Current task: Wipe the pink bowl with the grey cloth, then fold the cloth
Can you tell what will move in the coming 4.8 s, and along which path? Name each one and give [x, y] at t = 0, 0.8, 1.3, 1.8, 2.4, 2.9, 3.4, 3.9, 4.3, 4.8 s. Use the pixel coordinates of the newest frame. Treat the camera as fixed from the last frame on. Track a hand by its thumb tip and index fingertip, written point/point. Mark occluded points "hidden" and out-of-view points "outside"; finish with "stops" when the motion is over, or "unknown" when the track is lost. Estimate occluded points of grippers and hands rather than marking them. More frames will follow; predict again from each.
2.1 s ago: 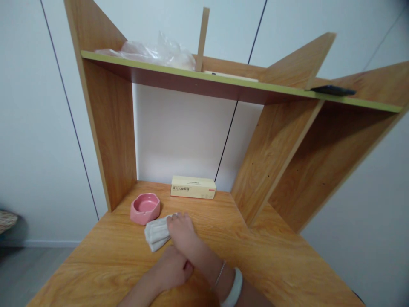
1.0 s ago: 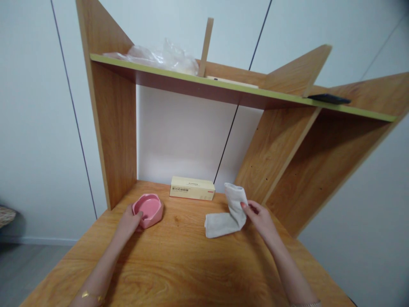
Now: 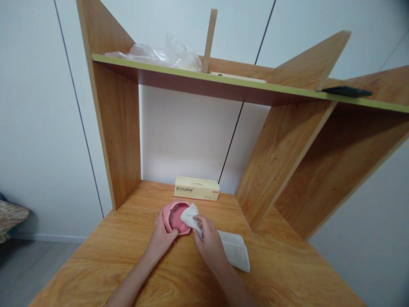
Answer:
pink hexagonal bowl: [180, 217] [188, 222] [189, 223] [187, 224] [185, 220] [187, 222] [188, 226] [184, 225] [185, 223] [189, 226]
grey cloth: [225, 244] [224, 250] [226, 255] [228, 255] [227, 257] [227, 258] [226, 261] [229, 262] [225, 261] [230, 268]
right hand: [198, 230]/[192, 220] [195, 240]/[187, 240] [194, 240]/[186, 244] [193, 236]/[187, 235] [193, 235]/[186, 238] [195, 234]/[189, 235] [190, 241]/[186, 246] [197, 233]/[193, 232] [190, 238]/[182, 238] [196, 235]/[191, 238]

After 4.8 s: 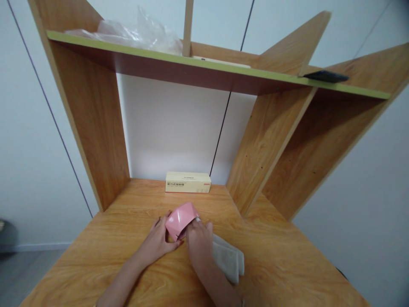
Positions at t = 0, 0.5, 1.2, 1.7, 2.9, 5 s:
left hand: [180, 242]/[177, 222] [180, 232]/[173, 204] [175, 232]/[171, 211] [178, 234]/[168, 223] [179, 227]/[175, 207] [179, 230]/[173, 214]
right hand: [188, 228]/[184, 232] [181, 232]/[178, 238] [179, 237]/[174, 241] [187, 226]/[182, 226] [183, 230]/[179, 234] [182, 233]/[177, 235]

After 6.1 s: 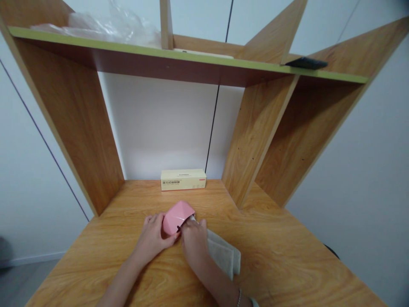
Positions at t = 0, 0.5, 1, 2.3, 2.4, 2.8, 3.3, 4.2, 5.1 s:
pink hexagonal bowl: [178, 217] [179, 218] [172, 217] [175, 216] [174, 215] [176, 216] [168, 220] [174, 217] [169, 216]
grey cloth: [219, 250] [217, 252] [214, 252] [223, 250] [224, 248] [222, 232] [190, 241] [198, 240] [195, 240]
left hand: [177, 233]/[170, 224] [178, 236]/[172, 223] [176, 224]/[168, 202] [175, 232]/[167, 219] [175, 231]/[167, 219] [175, 230]/[168, 217] [174, 228]/[167, 210] [173, 225]/[166, 210] [157, 211]/[162, 211]
right hand: [184, 227]/[179, 231] [177, 231]/[175, 233] [168, 234]/[170, 240] [186, 230]/[183, 238] [192, 229]/[190, 239] [210, 199]/[206, 198] [174, 214]/[166, 213] [195, 206]/[188, 204] [191, 210]/[185, 207]

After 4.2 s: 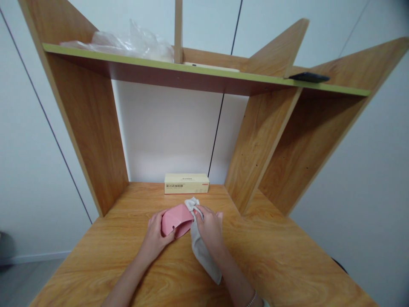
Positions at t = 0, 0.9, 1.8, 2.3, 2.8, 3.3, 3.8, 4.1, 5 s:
pink hexagonal bowl: [177, 221] [172, 220] [165, 213] [163, 208] [163, 209] [170, 212] [173, 215] [175, 217] [179, 223]
grey cloth: [201, 245] [198, 245] [190, 239] [200, 247] [191, 242] [193, 244] [195, 244] stops
left hand: [176, 229]/[170, 213] [161, 214]/[165, 214] [162, 215]/[168, 220] [162, 216]/[165, 219] [163, 217]/[163, 216] [167, 217]/[163, 212] [171, 223]/[166, 211] [173, 226]/[168, 212] [173, 236]/[174, 216]
right hand: [198, 211]/[191, 208] [195, 215]/[188, 211] [183, 225]/[175, 222] [170, 232]/[166, 233] [185, 223]/[179, 219] [195, 218]/[190, 214] [199, 216]/[194, 212] [202, 214]/[197, 210] [199, 215]/[193, 210]

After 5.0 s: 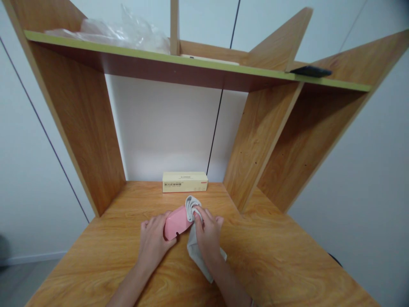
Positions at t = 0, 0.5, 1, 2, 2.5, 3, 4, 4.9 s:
pink hexagonal bowl: [177, 222] [172, 223] [174, 218] [159, 214] [168, 213] [224, 206] [228, 211] [228, 211]
grey cloth: [196, 243] [196, 241] [196, 243] [192, 266] [193, 267] [193, 267] [192, 260] [175, 266]
left hand: [171, 235]/[173, 215] [170, 233]/[171, 215] [169, 231]/[168, 212] [146, 212]/[153, 212] unknown
right hand: [198, 213]/[191, 209] [187, 221]/[181, 218] [198, 213]/[192, 210] [183, 217]/[190, 224] [183, 208]/[180, 207] [234, 205]/[228, 201] [193, 220]/[195, 219] [202, 259]/[201, 261]

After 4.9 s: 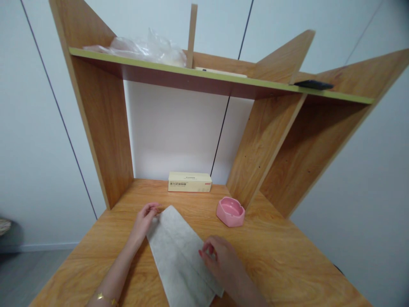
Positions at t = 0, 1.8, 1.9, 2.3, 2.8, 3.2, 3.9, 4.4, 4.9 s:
grey cloth: [181, 258] [186, 271] [188, 273] [208, 256] [213, 247] [184, 248] [185, 246] [236, 238] [237, 239]
left hand: [157, 211]/[159, 208] [153, 236]/[164, 237] [159, 238]/[168, 240] [187, 240]/[197, 240] [194, 237]/[206, 235] [168, 218]/[170, 227] [166, 219]/[168, 231] [169, 221]/[173, 229] [170, 221]/[173, 227]

